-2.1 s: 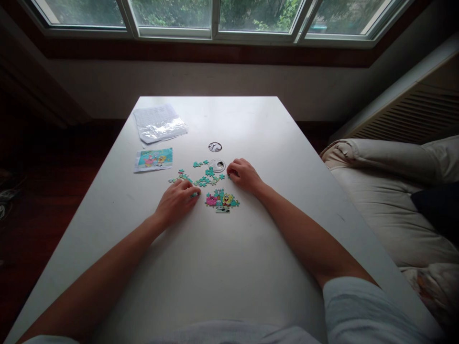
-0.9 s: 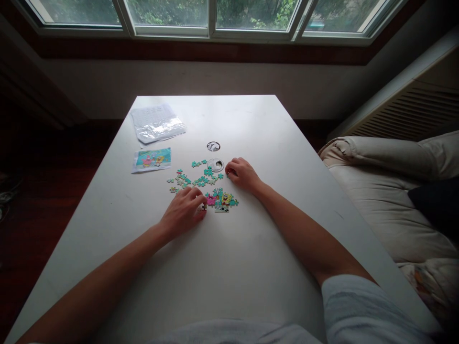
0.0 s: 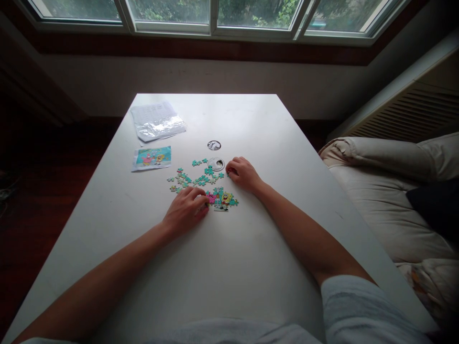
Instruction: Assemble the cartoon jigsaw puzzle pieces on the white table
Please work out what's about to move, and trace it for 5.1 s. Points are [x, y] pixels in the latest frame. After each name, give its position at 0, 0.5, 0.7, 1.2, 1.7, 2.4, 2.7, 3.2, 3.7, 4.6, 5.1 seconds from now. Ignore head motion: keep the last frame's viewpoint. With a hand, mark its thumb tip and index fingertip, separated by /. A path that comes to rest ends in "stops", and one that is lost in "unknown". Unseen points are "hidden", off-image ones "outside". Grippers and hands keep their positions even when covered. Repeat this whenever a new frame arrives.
partly assembled cartoon puzzle section: [221, 200] [220, 200] [221, 200] [220, 202] [220, 202] [212, 203] [213, 197] stops
left hand: [206, 208]/[209, 204] [205, 206]/[210, 203] [206, 206]/[208, 205] [203, 207]/[209, 202] [197, 204]/[205, 202] [201, 206]/[201, 207] [203, 207]/[202, 207] [203, 208]/[208, 208] stops
right hand: [231, 171]/[228, 174] [231, 172]/[227, 174] [232, 172]/[227, 173] [232, 172]/[227, 174] [232, 172]/[229, 173] [217, 199]/[216, 201] [218, 211]/[220, 212] [218, 212]/[219, 210] [219, 212]/[219, 210] [220, 210]/[220, 210] [222, 207]/[220, 208]

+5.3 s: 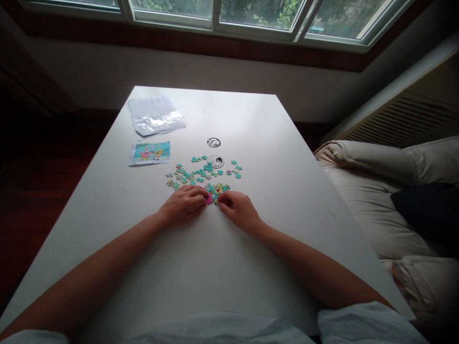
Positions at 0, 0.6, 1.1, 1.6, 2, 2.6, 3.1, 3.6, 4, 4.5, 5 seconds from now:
right hand: [221, 204]/[218, 204] [219, 207]/[217, 206] [215, 213]/[214, 206] [215, 212]/[213, 208] [214, 212]/[211, 207] [213, 213]/[212, 210] [215, 207]/[214, 202] [213, 206]/[212, 201] [213, 205]/[211, 198] [213, 209]/[214, 205] [213, 210]/[212, 202]

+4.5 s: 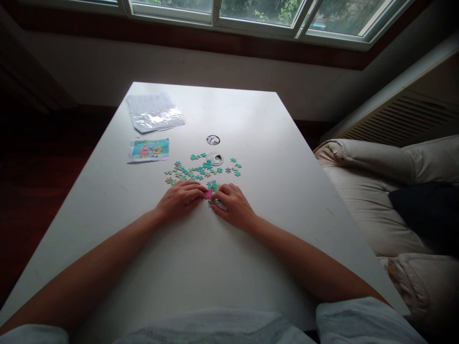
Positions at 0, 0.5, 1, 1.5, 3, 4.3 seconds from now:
right hand: [212, 206]/[212, 202] [212, 207]/[211, 199] [210, 209]/[212, 205] [211, 207]/[209, 204] [208, 214]/[207, 206] [210, 212]/[208, 210]

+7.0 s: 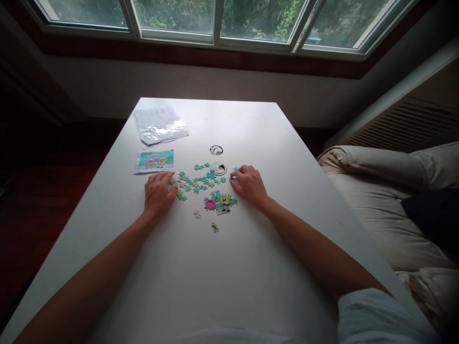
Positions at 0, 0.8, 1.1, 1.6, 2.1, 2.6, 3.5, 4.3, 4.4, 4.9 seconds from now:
partly assembled cartoon puzzle section: [220, 203] [220, 203] [220, 203] [220, 203] [220, 203] [220, 203] [220, 203] [222, 202] [223, 201] [233, 206]
teal puzzle piece with pink center: hidden hidden hidden hidden hidden hidden [235, 183] [230, 189] stops
left hand: [175, 183]/[176, 173] [173, 180]/[178, 175] [180, 177]/[183, 173] [185, 175]/[184, 173] [183, 174]/[186, 173] [180, 173]/[177, 174] [175, 180]/[177, 180] [218, 228]/[222, 217] [221, 232]/[227, 216] [222, 230]/[230, 219]
right hand: [232, 181]/[231, 177] [232, 184]/[230, 183] [235, 183]/[233, 182] [235, 183]/[233, 183] [235, 183]/[233, 183] [235, 182]/[233, 184] [238, 183]/[238, 182] [234, 188]/[230, 189] stops

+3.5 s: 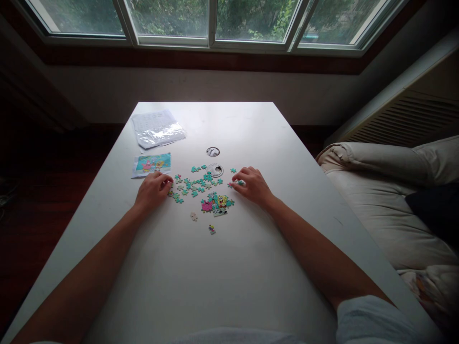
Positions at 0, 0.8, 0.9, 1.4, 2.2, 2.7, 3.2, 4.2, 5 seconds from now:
partly assembled cartoon puzzle section: [217, 204] [218, 203] [220, 202] [229, 207] [227, 207] [225, 212] stops
teal puzzle piece with pink center: [230, 184] [225, 190] [223, 190] [223, 192] [227, 188] stops
left hand: [170, 183]/[173, 183] [213, 230]/[217, 219] [216, 233]/[222, 217] [217, 232]/[225, 220] [213, 227]/[223, 220] [209, 218]/[217, 216] [166, 190]/[168, 189] [181, 187]/[187, 182] [183, 191]/[182, 190]
right hand: [233, 184]/[234, 183] [229, 189]/[225, 191] [228, 189]/[223, 190] [227, 190]/[222, 191] [231, 184]/[225, 186] [235, 185]/[229, 186] [235, 185]/[230, 185] [238, 179]/[233, 179] [252, 170]/[248, 168]

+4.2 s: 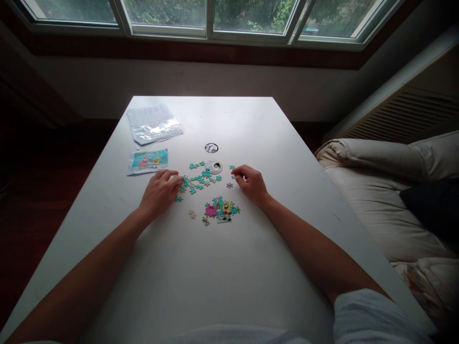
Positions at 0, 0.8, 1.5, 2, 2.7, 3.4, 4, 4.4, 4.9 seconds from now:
turquoise puzzle piece: hidden hidden hidden hidden [189, 197] [200, 197] [216, 191] [216, 194] [216, 196]
left hand: [178, 184]/[185, 179] [181, 189]/[180, 187] [188, 195]/[192, 194] [188, 197]/[193, 194] [188, 198]/[192, 196] [200, 197]/[197, 195] [213, 225]/[222, 215] stops
right hand: [238, 176]/[232, 176] [251, 166]/[247, 164] [247, 169]/[242, 167] [245, 170]/[241, 169] [244, 170]/[239, 169] [212, 195]/[209, 195] [219, 189]/[216, 188] [221, 192]/[217, 192] [219, 192]/[219, 193]

